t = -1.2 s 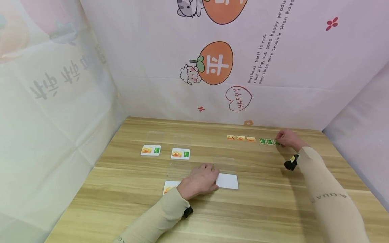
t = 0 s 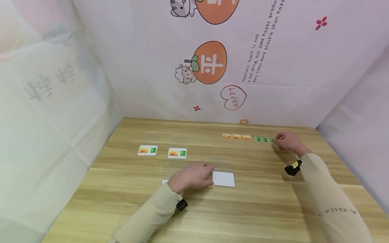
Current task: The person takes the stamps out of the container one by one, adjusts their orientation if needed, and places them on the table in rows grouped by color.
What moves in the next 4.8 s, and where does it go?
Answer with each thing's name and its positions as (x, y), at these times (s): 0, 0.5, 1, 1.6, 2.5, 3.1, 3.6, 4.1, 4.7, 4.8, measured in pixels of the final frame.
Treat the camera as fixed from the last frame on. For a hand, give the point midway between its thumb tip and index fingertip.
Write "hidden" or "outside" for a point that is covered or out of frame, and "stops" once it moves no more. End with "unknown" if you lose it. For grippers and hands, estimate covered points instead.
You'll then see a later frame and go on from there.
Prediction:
left hand: (217, 176) (213, 170) (203, 166) (191, 167) (188, 175) (176, 179) (171, 185) (169, 188) stops
right hand: (278, 142) (272, 137) (262, 136) (247, 140) (227, 150) (207, 158) (195, 165) (184, 178) (177, 186) (178, 186)

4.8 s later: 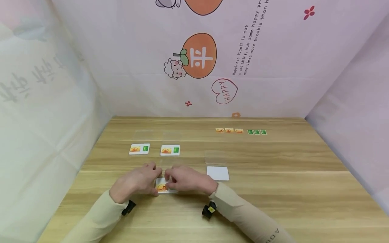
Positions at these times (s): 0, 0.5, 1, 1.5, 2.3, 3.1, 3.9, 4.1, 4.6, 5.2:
orange stamp: (162, 187) (162, 188) (162, 189) (161, 187) (163, 181) (167, 175) (171, 168) (172, 167) (176, 166) (180, 162)
right hand: (171, 184) (169, 186) (169, 187) (169, 187) (171, 182) (175, 175) (179, 168) (180, 167) (183, 165) (188, 160)

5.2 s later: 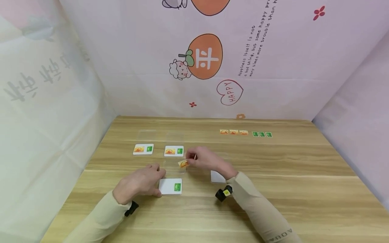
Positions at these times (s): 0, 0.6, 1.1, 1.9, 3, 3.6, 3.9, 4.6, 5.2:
orange stamp: (184, 163) (193, 157) (196, 151) (197, 144) (201, 138) (204, 137) (204, 134) (209, 133) (213, 131)
right hand: (192, 161) (200, 156) (203, 150) (203, 143) (208, 136) (210, 135) (211, 133) (216, 131) (221, 130)

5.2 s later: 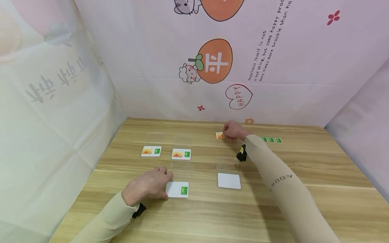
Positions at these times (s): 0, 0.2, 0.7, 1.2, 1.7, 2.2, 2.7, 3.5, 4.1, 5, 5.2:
right hand: (229, 134) (230, 135) (230, 135) (230, 135) (230, 134) (231, 134) (228, 135) (220, 143) (216, 151) (204, 165) (202, 166)

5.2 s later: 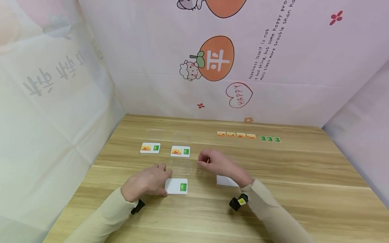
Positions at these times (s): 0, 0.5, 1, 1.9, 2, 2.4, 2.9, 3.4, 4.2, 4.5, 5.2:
right hand: (202, 164) (197, 170) (192, 176) (187, 185) stops

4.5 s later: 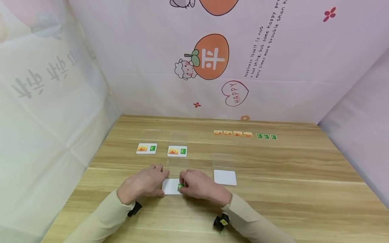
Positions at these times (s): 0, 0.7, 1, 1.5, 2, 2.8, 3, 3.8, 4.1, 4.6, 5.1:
green stamp: (181, 187) (180, 187) (180, 187) (180, 187) (184, 181) (195, 165) (198, 158) (209, 148) (214, 146) (221, 142) (227, 139)
right hand: (185, 188) (183, 187) (184, 186) (184, 185) (187, 180) (198, 164) (201, 158) (212, 148) (217, 146) (224, 141) (230, 137)

